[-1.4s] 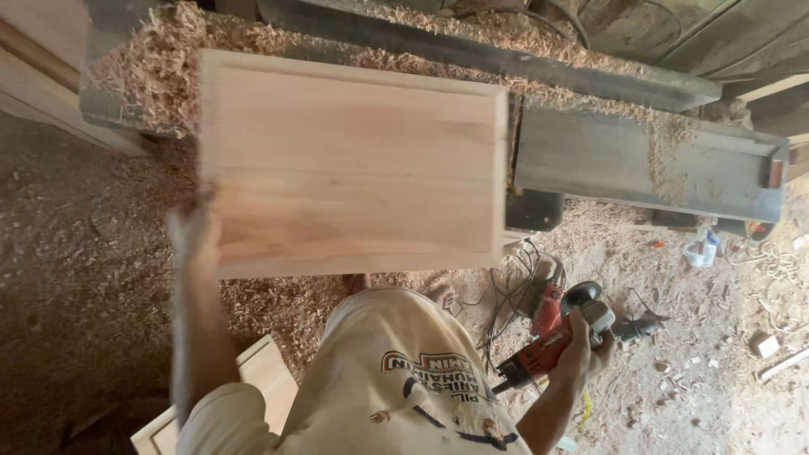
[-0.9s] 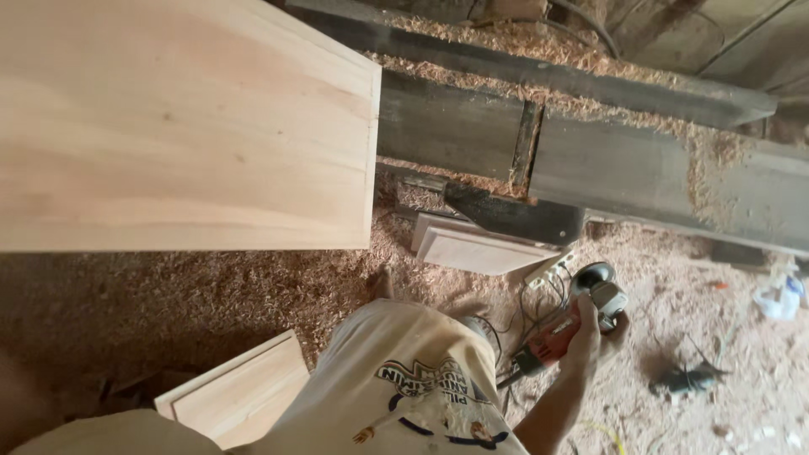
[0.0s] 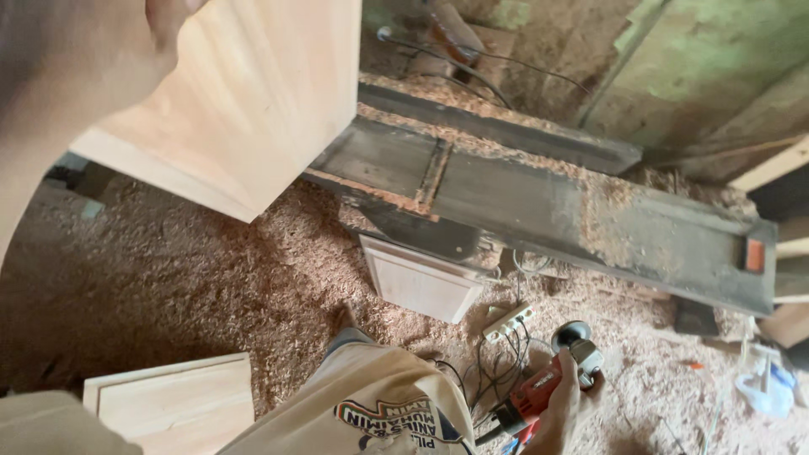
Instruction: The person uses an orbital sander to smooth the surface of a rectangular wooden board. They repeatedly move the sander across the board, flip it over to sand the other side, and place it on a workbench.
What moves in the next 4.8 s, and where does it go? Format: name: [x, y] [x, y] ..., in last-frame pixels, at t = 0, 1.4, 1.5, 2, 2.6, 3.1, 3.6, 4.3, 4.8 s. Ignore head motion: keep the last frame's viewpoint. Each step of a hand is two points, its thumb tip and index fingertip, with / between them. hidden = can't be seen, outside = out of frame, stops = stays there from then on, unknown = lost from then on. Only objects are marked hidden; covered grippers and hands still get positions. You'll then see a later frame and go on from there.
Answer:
rectangular beveled wooden board: hidden [446, 178] [440, 183] [432, 203] [457, 211] [479, 239] [483, 248] [463, 251] [430, 243]
red power sander with black disc: [550, 379] outside [617, 450] [609, 424] [554, 393] [407, 343] [359, 319] [462, 354] [555, 385]
right hand: [564, 354]/[590, 360] [639, 434]/[662, 450] [640, 428]/[663, 443] [628, 399]/[658, 409] [556, 371]/[595, 367] [388, 346]/[422, 321] [345, 324]/[372, 293] [448, 355]/[476, 329] [541, 382]/[567, 366]

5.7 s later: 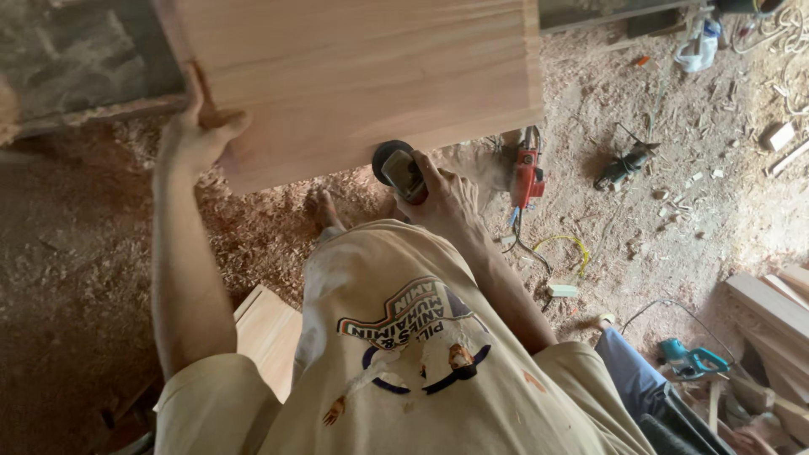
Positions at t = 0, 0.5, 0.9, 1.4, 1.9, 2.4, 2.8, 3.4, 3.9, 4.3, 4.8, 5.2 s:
rectangular beveled wooden board: [360, 63] [385, 60] [386, 58] [379, 56] [395, 63] [355, 57] [327, 49] [302, 3] outside [347, 35] [310, 36] outside
red power sander with black disc: [410, 185] [326, 196] [271, 213] [298, 196] [301, 201] [459, 167] [548, 147] [544, 184] [529, 180] [542, 160] [556, 155] [554, 177]
left hand: [244, 113]/[179, 65] [284, 103]/[217, 43] [293, 101]/[226, 45] [295, 96]/[222, 40] [290, 94]/[232, 39] [243, 105]/[185, 49] [220, 119]/[155, 60] [195, 66]/[131, 51] [291, 73]/[294, 78] [279, 126]/[278, 125] [316, 159]/[337, 146] [340, 124]/[371, 113]
right hand: [396, 195]/[410, 151] [317, 209]/[322, 163] [264, 222]/[265, 182] [287, 206]/[292, 162] [292, 211]/[296, 163] [447, 179]/[461, 136] [535, 155]/[559, 125] [525, 182]/[557, 165] [513, 170]/[542, 167] [522, 152]/[554, 140] [539, 143]/[570, 130] [538, 167]/[565, 155]

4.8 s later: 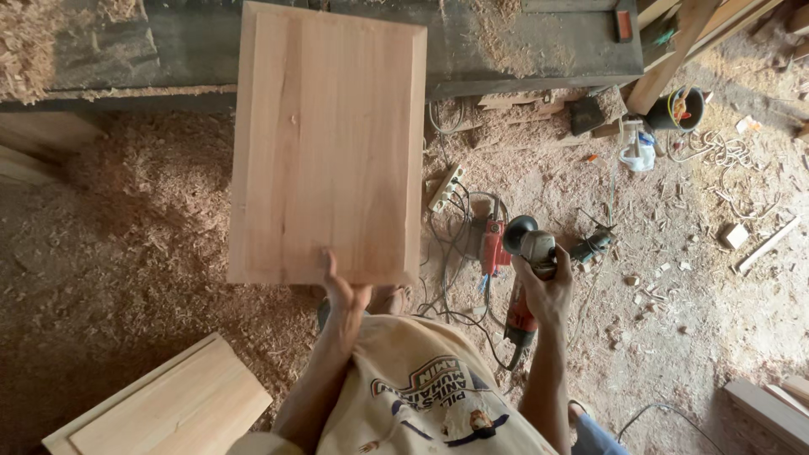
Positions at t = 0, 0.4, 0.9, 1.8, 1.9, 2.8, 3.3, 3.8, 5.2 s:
rectangular beveled wooden board: [329, 149] [338, 117] [339, 167] [348, 182] [349, 182] [332, 182] [333, 174] [325, 170] [326, 170]
red power sander with black disc: [535, 268] [533, 287] [479, 289] [282, 300] [283, 301] [403, 274] [400, 282] [462, 267] [465, 264]
left hand: [320, 251]/[340, 238] [345, 222]/[373, 211] [237, 252]/[244, 244] [300, 218]/[261, 179] [302, 219]/[262, 179] [276, 212]/[242, 168] stops
right hand: [520, 258]/[547, 246] [518, 278]/[543, 267] [461, 285]/[492, 263] [270, 311]/[291, 271] [272, 310]/[292, 270] [391, 277]/[410, 250] [392, 290]/[412, 257] [443, 271]/[472, 247] [449, 266]/[475, 247]

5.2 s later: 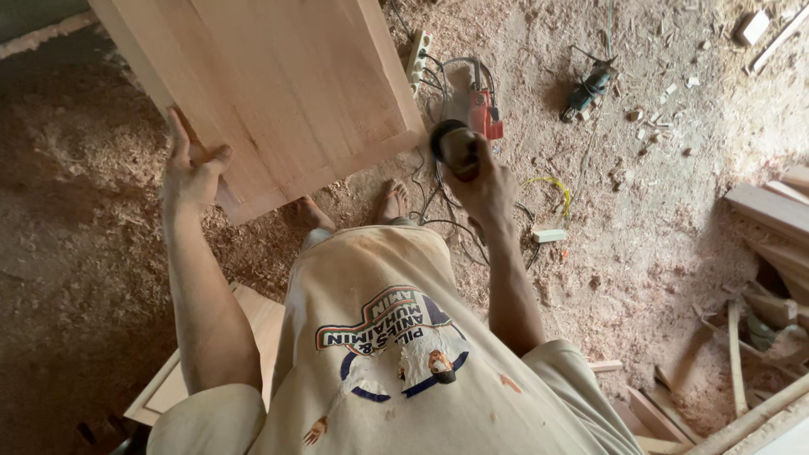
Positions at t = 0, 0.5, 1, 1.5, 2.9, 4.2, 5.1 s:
rectangular beveled wooden board: [265, 82] [262, 100] [245, 114] [230, 115] [223, 107] [274, 94] [278, 68]
red power sander with black disc: [463, 159] [395, 182] [323, 213] [257, 235] [259, 240] [331, 199] [424, 187]
left hand: [229, 149]/[164, 110] [222, 144]/[157, 109] [232, 144]/[163, 104] [243, 142]/[177, 103] [243, 139]/[178, 97] [237, 136]/[177, 98] [218, 97]/[234, 103]
right hand: [445, 167]/[471, 136] [381, 193]/[396, 150] [314, 225]/[315, 179] [253, 247]/[244, 199] [262, 253]/[248, 207] [330, 210]/[328, 167] [399, 184]/[435, 158]

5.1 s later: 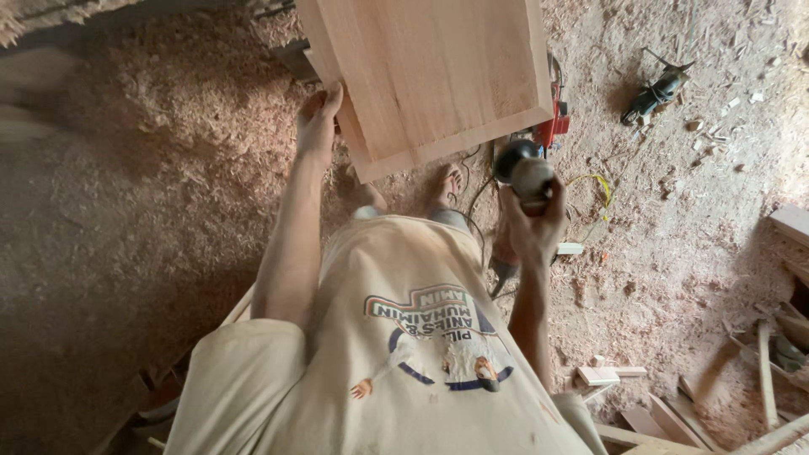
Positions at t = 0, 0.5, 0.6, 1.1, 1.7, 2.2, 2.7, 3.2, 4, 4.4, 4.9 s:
rectangular beveled wooden board: [432, 63] [432, 26] [414, 25] [336, 39] outside outside outside outside outside outside [352, 5]
red power sander with black disc: [528, 196] [547, 215] [543, 215] [575, 177] [603, 138] [604, 135] [571, 128] [414, 131] [365, 148] [451, 122] [538, 103]
left hand: [336, 84]/[343, 91] [343, 41]/[343, 40] [333, 51]/[335, 52] [280, 141]/[284, 144] [332, 125]/[329, 126] [378, 23]/[382, 24] [321, 39]/[328, 38] [198, 58]/[177, 42] [306, 60]/[252, 6] [265, 73]/[203, 18] [233, 95]/[168, 43]
right hand: [505, 190]/[543, 168] [531, 208]/[569, 199] [532, 202]/[572, 193] [563, 163]/[598, 156] [589, 125]/[630, 117] [594, 118]/[633, 117] [558, 112]/[599, 106] [398, 142]/[422, 98] [367, 166]/[365, 109] [443, 137]/[455, 85] [526, 116]/[544, 76]

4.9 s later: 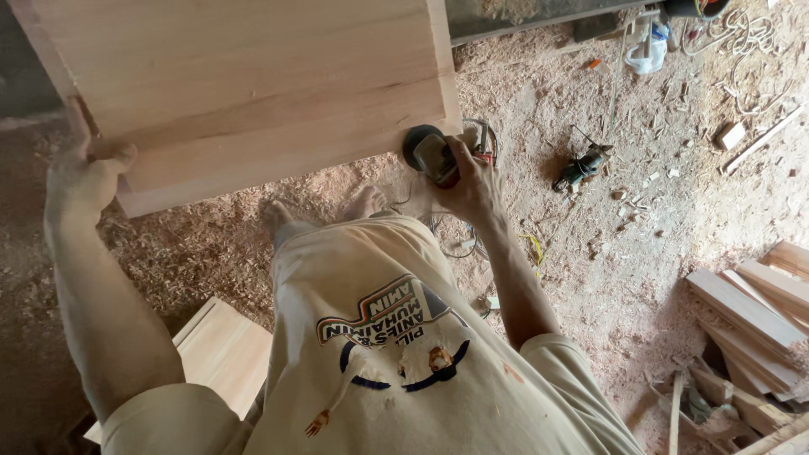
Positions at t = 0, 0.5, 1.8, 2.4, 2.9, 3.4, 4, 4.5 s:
rectangular beveled wooden board: [250, 76] [244, 79] [251, 65] [292, 71] [309, 63] [328, 50] [336, 39] [242, 63]
red power sander with black disc: [441, 166] [480, 171] [441, 161] [334, 185] [260, 202] [221, 223] [360, 181] [480, 161]
left hand: [133, 152]/[63, 102] [127, 155]/[56, 106] [135, 141]/[72, 102] [179, 124]/[104, 70] [218, 118]/[148, 61] [246, 108]/[181, 50] [204, 80]/[211, 91] [160, 179]/[166, 188]
right hand: [431, 177]/[445, 142] [463, 178]/[488, 150] [431, 171]/[447, 137] [329, 199]/[332, 153] [259, 214]/[252, 169] [224, 230]/[220, 189] [342, 192]/[372, 154] [458, 157]/[494, 136]

